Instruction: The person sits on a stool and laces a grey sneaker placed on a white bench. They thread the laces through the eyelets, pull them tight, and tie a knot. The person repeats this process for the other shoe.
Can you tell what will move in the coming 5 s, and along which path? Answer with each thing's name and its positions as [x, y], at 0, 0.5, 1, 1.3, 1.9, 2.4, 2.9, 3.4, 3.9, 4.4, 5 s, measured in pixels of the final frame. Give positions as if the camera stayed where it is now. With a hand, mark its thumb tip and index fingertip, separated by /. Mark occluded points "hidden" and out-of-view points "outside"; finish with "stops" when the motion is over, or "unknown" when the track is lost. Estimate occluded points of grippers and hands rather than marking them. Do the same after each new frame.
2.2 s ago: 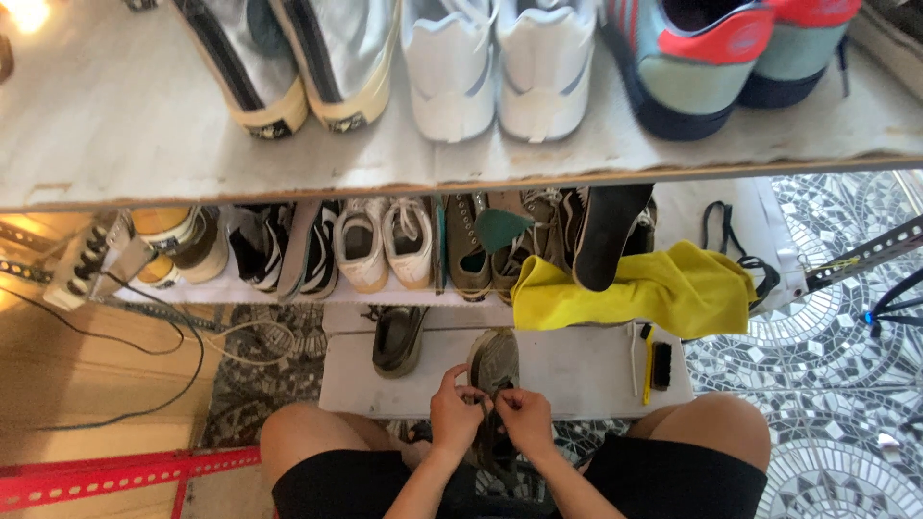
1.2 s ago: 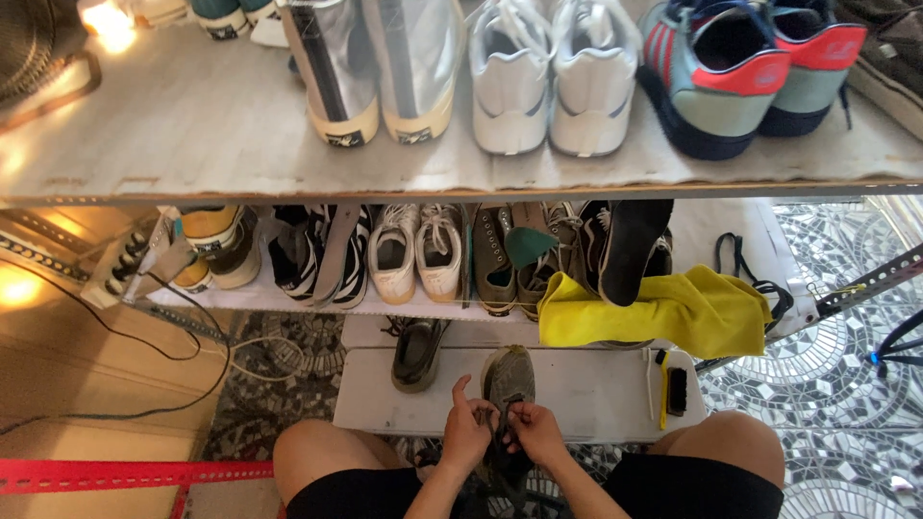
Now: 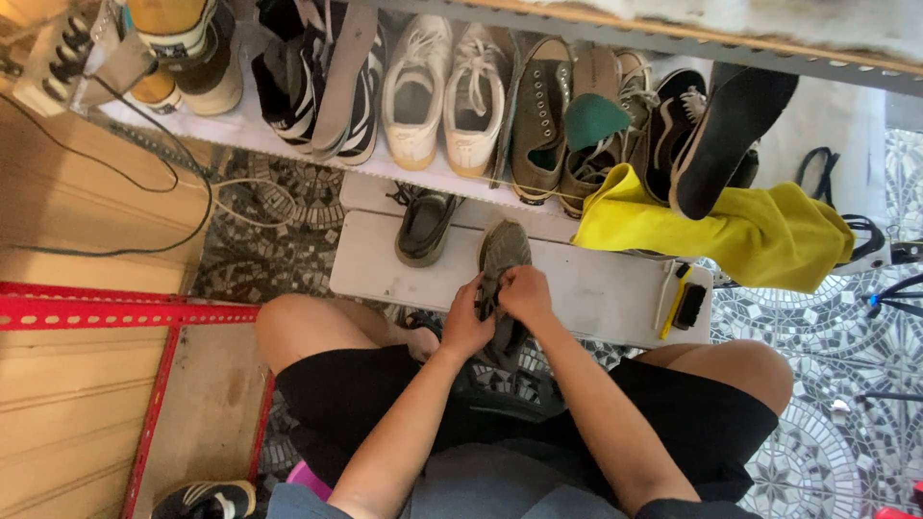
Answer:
dark grey shoelace: [493, 283] [499, 278] [519, 287] [524, 289] [518, 285] [515, 282] [493, 271] [492, 268] [475, 280] [497, 281] [489, 260]
left hand: [493, 308]/[483, 270] [480, 298]/[476, 276] [481, 297]/[480, 283] [484, 291]/[474, 279] [485, 297]/[479, 300] [483, 293]/[475, 296] [461, 253]/[479, 245] [479, 244]/[478, 233] [452, 268]/[434, 260] [497, 276]/[484, 271] [493, 226]/[483, 245]
right hand: [505, 281]/[506, 286] [513, 277]/[511, 290] [532, 285]/[535, 295] [530, 287]/[529, 294] [529, 285]/[525, 290] [529, 284]/[525, 288] [530, 280]/[525, 282] [521, 282]/[520, 281] [518, 286]/[517, 287] stops

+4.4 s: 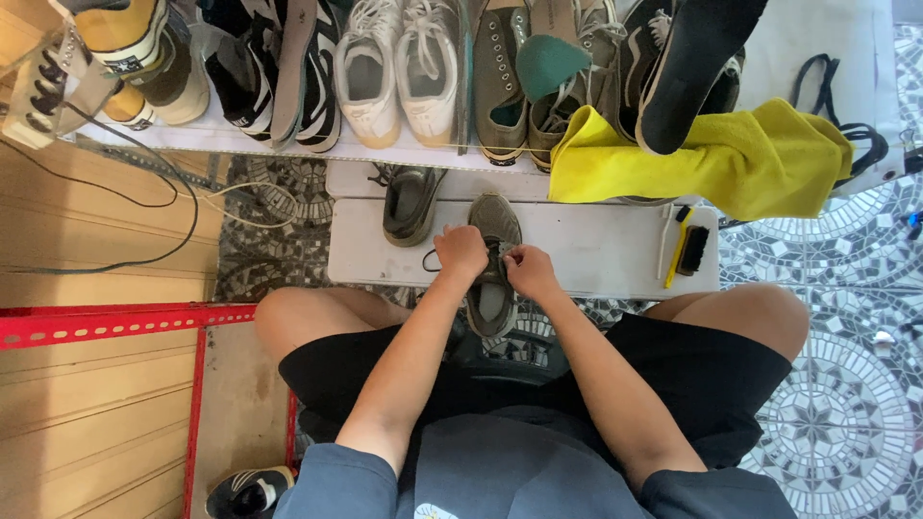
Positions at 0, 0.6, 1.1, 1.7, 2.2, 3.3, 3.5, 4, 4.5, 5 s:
grey sneaker: [493, 267] [491, 267] [486, 269] [477, 265] stops
dark grey shoelace: [487, 252] [468, 232] [483, 242] [470, 241] [462, 242] [467, 242] [466, 241] [476, 239] stops
left hand: [486, 247]/[473, 244] [455, 195]/[450, 217] [476, 213]/[476, 225] [449, 233]/[445, 236] [427, 228]/[420, 236] [446, 237]/[439, 238] [448, 237]/[441, 237] [443, 231]/[439, 230] [452, 238]/[443, 235] [440, 236]/[436, 231]
right hand: [508, 257]/[507, 256] [508, 254]/[506, 255] [489, 251]/[495, 246] [491, 248]/[494, 249] [503, 244]/[498, 252] [489, 236]/[494, 242] [489, 234]/[498, 243] [505, 237]/[505, 248] [507, 231]/[503, 242] [516, 232]/[513, 237]

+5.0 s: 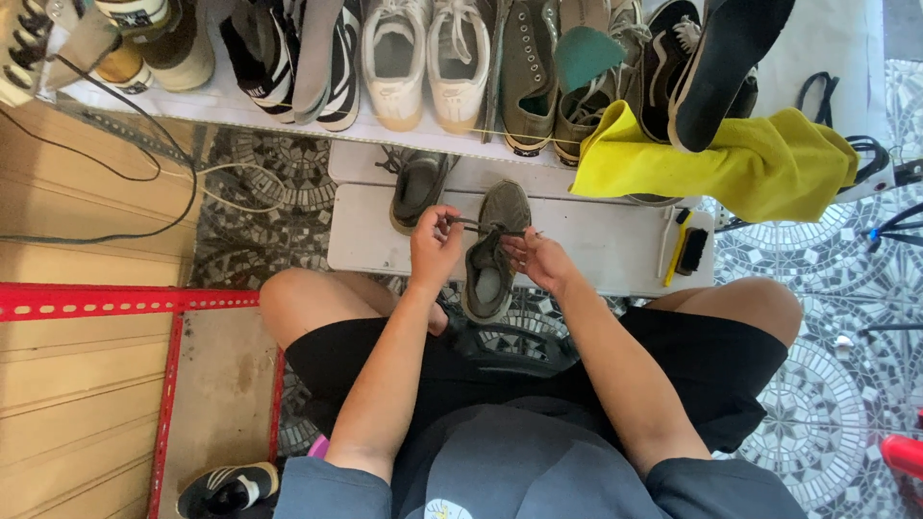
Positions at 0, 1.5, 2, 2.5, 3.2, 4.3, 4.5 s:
dark grey shoelace: [492, 229] [525, 243] [546, 257] [506, 235] [502, 237] [540, 251] [545, 254]
left hand: [460, 222]/[457, 216] [476, 245]/[454, 220] [475, 245]/[461, 224] [479, 250]/[465, 236] [479, 242]/[478, 232] [477, 240]/[479, 219] [478, 239]/[484, 225]
right hand: [527, 224]/[520, 229] [568, 250]/[573, 255] [623, 282]/[631, 288] [508, 231]/[511, 233] [497, 238]/[507, 243] [579, 266]/[592, 268] [594, 271]/[606, 278]

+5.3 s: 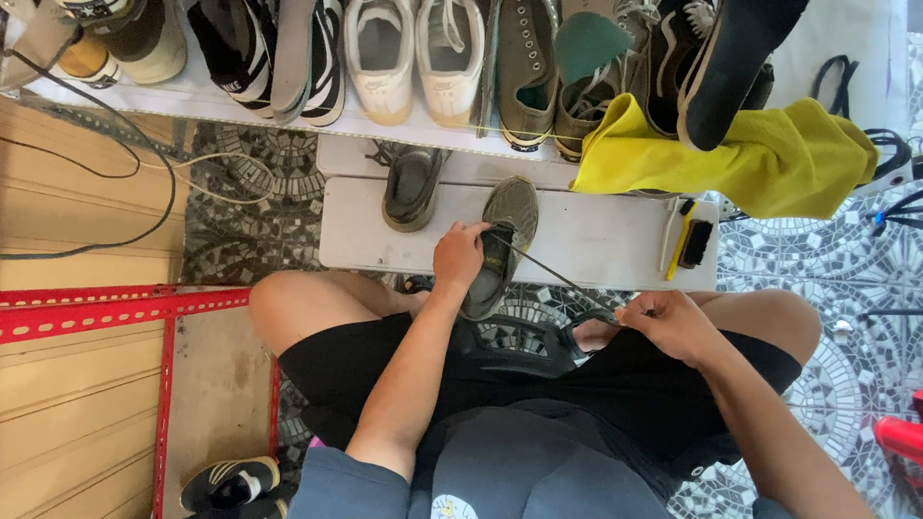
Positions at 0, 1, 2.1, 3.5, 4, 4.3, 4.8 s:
dark grey shoelace: [555, 274] [510, 356] [493, 232] [654, 246] [678, 254] [662, 240] [639, 238]
left hand: [477, 238]/[488, 225] [483, 238]/[484, 225] [490, 263]/[479, 248] [521, 237]/[502, 237] [504, 225]/[500, 222] [508, 227]/[497, 227] [507, 233]/[501, 231]
right hand: [618, 309]/[618, 318] [518, 428]/[521, 434] [493, 235]/[500, 241] [876, 276]/[848, 288] [890, 295]/[868, 312] [848, 263]/[846, 272] [776, 263]/[766, 267]

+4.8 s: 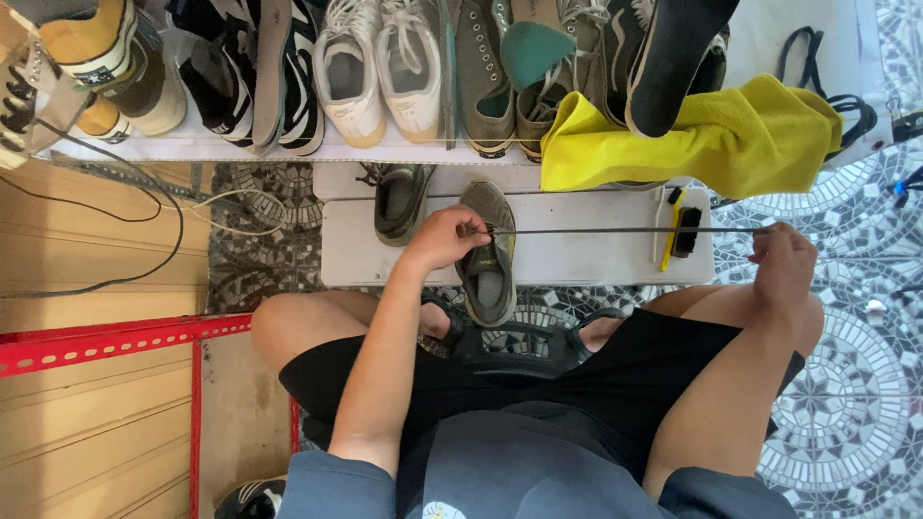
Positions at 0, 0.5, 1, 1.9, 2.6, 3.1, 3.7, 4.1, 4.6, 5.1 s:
grey sneaker: [487, 255] [487, 255] [487, 255] [487, 255] [487, 255] [485, 252] [489, 255] [504, 275] stops
dark grey shoelace: [620, 231] [589, 211] [577, 203] [558, 289] [584, 282] [558, 278] [559, 284] [574, 299] [573, 307] [563, 305]
left hand: [489, 238]/[484, 237] [494, 207]/[496, 212] [573, 209]/[575, 196] [585, 324]/[578, 327] [538, 279]/[548, 268] [497, 245]/[487, 236] [501, 255]/[500, 246] [515, 275]/[515, 267] [521, 272]/[515, 262] [519, 268]/[515, 260]
right hand: [766, 243]/[755, 249] [697, 222]/[685, 223] [556, 249]/[557, 251] [560, 201]/[558, 207] [530, 215]/[534, 214] [510, 232]/[512, 231] [516, 234]/[515, 237] [533, 257]/[532, 259] stops

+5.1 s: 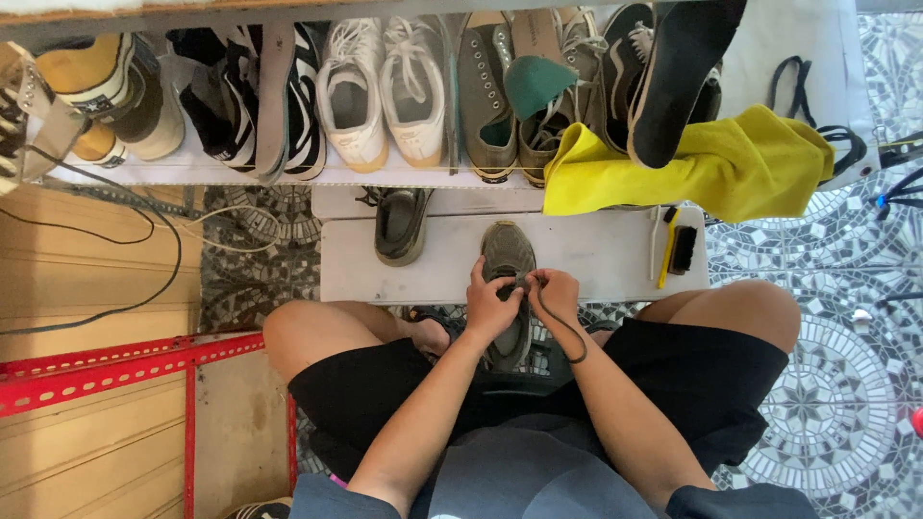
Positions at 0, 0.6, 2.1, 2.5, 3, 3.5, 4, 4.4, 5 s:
dark grey shoelace: [562, 323] [553, 328] [566, 308] [568, 304] [570, 304] [571, 304] [568, 302] [568, 303] [567, 259]
left hand: [519, 289]/[515, 280] [512, 282]/[514, 278] [504, 277]/[502, 279] [511, 288]/[507, 288] stops
right hand: [532, 277]/[529, 281] [526, 276]/[521, 281] [524, 275]/[525, 280] [525, 277]/[522, 281] [522, 275]/[519, 278] [529, 275]/[527, 276] [522, 278]/[520, 278] [522, 277]/[522, 278] [608, 234]/[605, 247]

